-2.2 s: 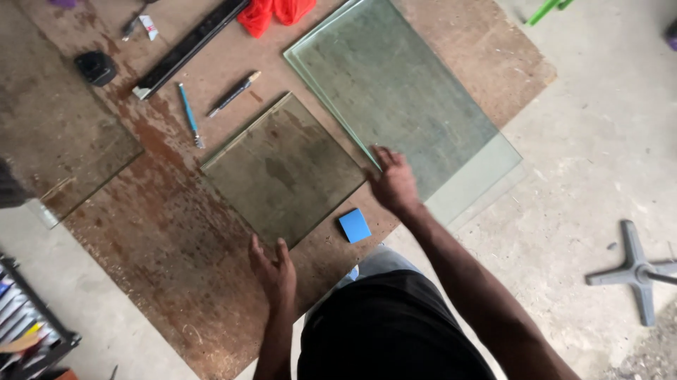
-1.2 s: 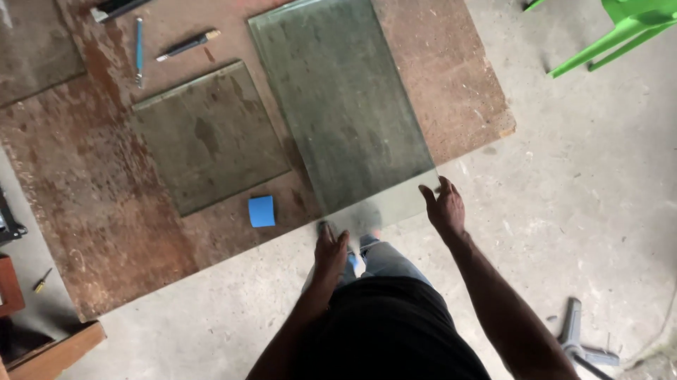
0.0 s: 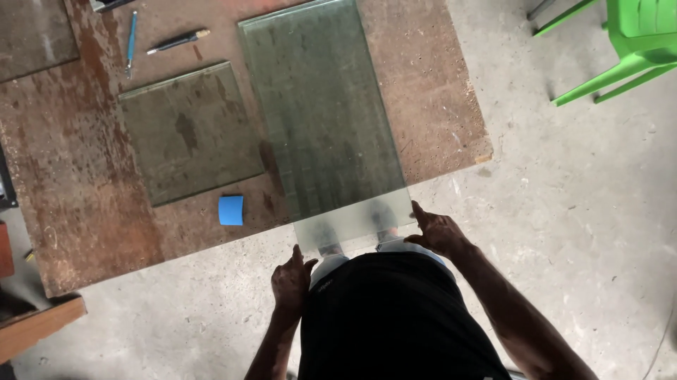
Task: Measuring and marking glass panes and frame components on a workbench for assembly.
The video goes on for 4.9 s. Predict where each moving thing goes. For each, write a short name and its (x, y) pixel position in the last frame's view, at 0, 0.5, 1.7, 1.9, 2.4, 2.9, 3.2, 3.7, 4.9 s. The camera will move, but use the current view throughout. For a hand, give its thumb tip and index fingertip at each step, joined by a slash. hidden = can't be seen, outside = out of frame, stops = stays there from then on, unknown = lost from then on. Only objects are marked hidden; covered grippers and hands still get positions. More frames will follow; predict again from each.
large rectangular glass pane: (326, 121) (326, 116) (329, 121) (328, 115) (329, 112) (332, 116) (327, 123) (330, 111) (385, 106)
left hand: (318, 261)/(296, 246) (320, 249)/(295, 233) (331, 242)/(337, 241) (338, 238)/(338, 244) (339, 242)/(334, 242) (347, 235)/(351, 234) (348, 225)/(353, 232) (348, 225)/(353, 230) (366, 222)/(361, 207)
right hand: (405, 239)/(412, 201) (399, 226)/(412, 190) (311, 17)/outside (305, 9)/outside (310, 2)/outside (306, 11)/outside (305, 13)/(305, 4) outside outside

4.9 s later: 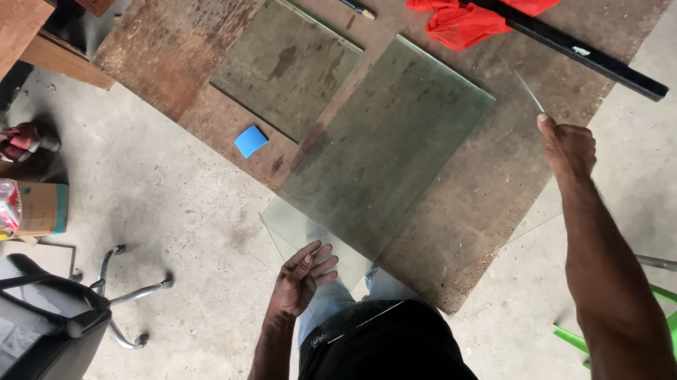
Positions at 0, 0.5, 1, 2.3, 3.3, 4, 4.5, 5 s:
large rectangular glass pane: (418, 198) (415, 211) (448, 239) (481, 230) stops
stack of large greenish glass panes: (376, 160) (376, 160) (376, 160) (376, 160) (376, 160) (365, 157) (358, 148) (358, 150)
left hand: (307, 257)/(319, 242) (301, 265)/(315, 249) (338, 299)/(349, 287) (408, 309)/(422, 323) (401, 308)/(407, 312) (301, 246)/(310, 255) (297, 243)/(307, 251) (300, 240)/(309, 249)
right hand: (543, 113)/(546, 144) (546, 118)/(540, 137) (570, 147)/(578, 182) (562, 133)/(582, 124) (493, 104)/(502, 79) (452, 98)/(466, 76) (448, 89)/(466, 73) (444, 84)/(462, 65)

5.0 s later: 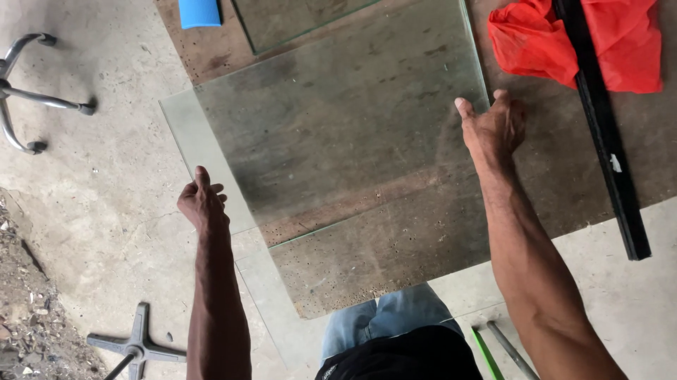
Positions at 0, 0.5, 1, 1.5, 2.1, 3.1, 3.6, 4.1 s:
large rectangular glass pane: (384, 264) (384, 264) (384, 264) (384, 264) (384, 264) (397, 230) (401, 218) (400, 215)
stack of large greenish glass panes: (324, 110) (324, 102) (319, 99) (315, 85) stops
left hand: (198, 166)/(208, 179) (199, 161)/(210, 173) (196, 157)/(208, 170) (191, 146)/(204, 162) (177, 140)/(188, 151) (257, 264)/(271, 278) (261, 249)/(278, 262) (260, 248)/(263, 263)
right hand: (461, 101)/(496, 94) (458, 87)/(495, 76) (455, 81)/(491, 68) (450, 67)/(490, 52) (463, 64)/(499, 44) (556, 204)/(551, 225) (545, 192)/(557, 214) (511, 193)/(547, 177)

